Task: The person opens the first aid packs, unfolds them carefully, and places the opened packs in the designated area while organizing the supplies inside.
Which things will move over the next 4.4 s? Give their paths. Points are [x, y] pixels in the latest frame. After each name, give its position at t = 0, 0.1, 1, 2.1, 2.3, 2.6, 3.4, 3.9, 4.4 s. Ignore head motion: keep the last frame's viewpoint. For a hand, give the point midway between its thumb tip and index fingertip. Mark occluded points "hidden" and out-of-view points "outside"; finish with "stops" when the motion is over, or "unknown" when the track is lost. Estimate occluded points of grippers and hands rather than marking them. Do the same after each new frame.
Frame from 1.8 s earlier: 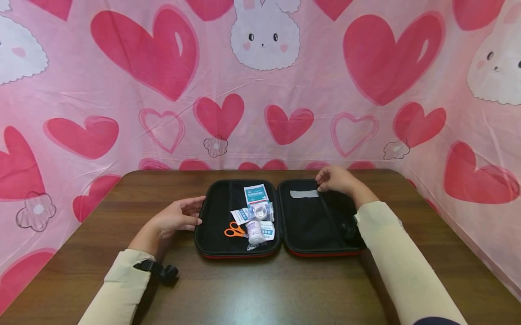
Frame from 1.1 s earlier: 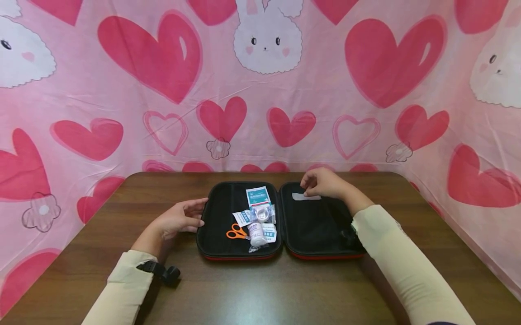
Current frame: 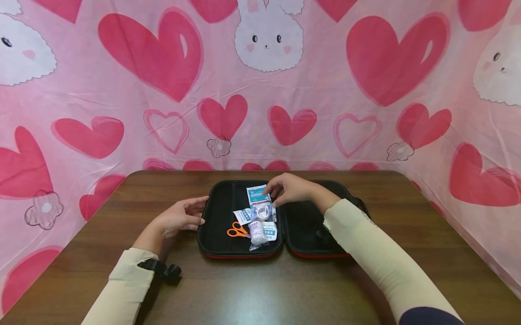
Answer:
tape roll in blue-clear wrapper: [263, 212] [263, 212] [265, 210] [286, 192] [291, 190] [301, 187] [328, 190] [339, 196] [342, 203]
right hand: [268, 201] [266, 204] [268, 206] [289, 188] [296, 186] [308, 183] [335, 187] [345, 190] [347, 198]

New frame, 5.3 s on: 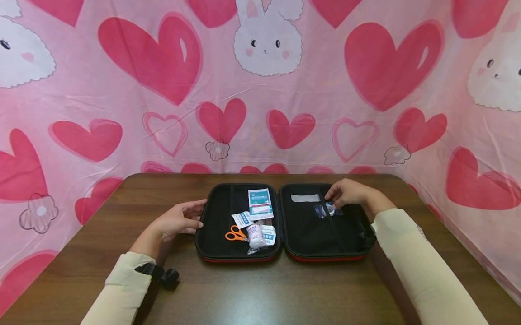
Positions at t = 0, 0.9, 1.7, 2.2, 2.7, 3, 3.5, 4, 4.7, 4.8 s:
tape roll in blue-clear wrapper: [328, 209] [320, 208] [310, 210] stops
right hand: [332, 205] [330, 207] [324, 204] [328, 200] [314, 194] [303, 195] [281, 204] [263, 217] [254, 233] [254, 234]

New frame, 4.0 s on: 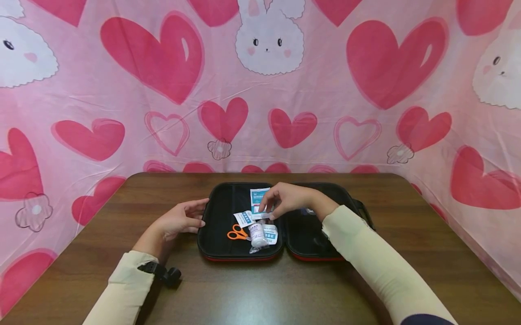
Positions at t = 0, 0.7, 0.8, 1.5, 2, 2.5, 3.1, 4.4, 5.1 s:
wrapped white gauze bandage roll: [257, 236] [257, 237] [257, 237] [261, 232] [276, 224] [291, 215] [312, 214] [345, 214] [348, 217]
right hand: [265, 217] [255, 232] [256, 233] [263, 226] [279, 218] [296, 209] [318, 209] [355, 210] [359, 215]

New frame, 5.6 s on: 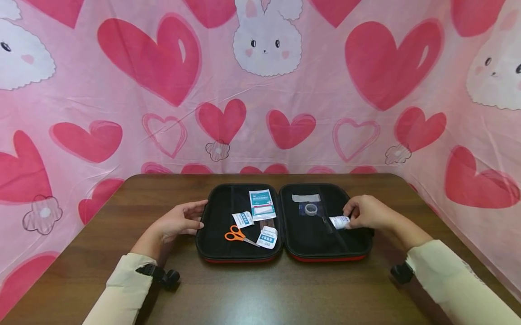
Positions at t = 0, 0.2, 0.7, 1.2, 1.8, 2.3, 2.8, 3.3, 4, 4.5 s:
wrapped white gauze bandage roll: [339, 222] [339, 223] [330, 227] [326, 230] [331, 223] [327, 227] [324, 227] [321, 227] [315, 227] [315, 227]
right hand: [348, 223] [346, 224] [342, 226] [341, 228] [343, 225] [341, 227] [339, 225] [335, 224] [334, 224] [333, 212]

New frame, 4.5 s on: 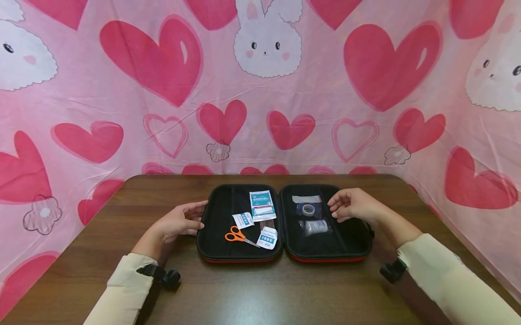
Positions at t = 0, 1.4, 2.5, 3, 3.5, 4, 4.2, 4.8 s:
white and blue alcohol wipe packet: [267, 238] [267, 238] [267, 238] [267, 238] [275, 230] [288, 224] [296, 223] [319, 222]
right hand: [333, 212] [289, 204] [265, 231] [265, 231] [276, 221] [291, 216] [299, 215] [326, 216]

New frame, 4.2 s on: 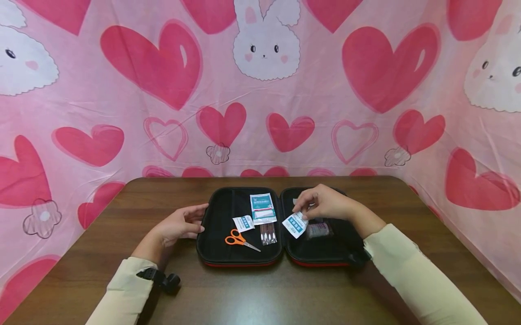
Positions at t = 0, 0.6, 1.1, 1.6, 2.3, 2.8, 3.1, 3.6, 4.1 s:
white and blue alcohol wipe packet: [296, 225] [319, 224] [334, 226] [346, 229] [352, 237] [345, 244] [338, 244] [331, 247] [324, 249]
right hand: [298, 217] [326, 217] [342, 220] [354, 223] [355, 231] [349, 238] [345, 241] [342, 243] [340, 246]

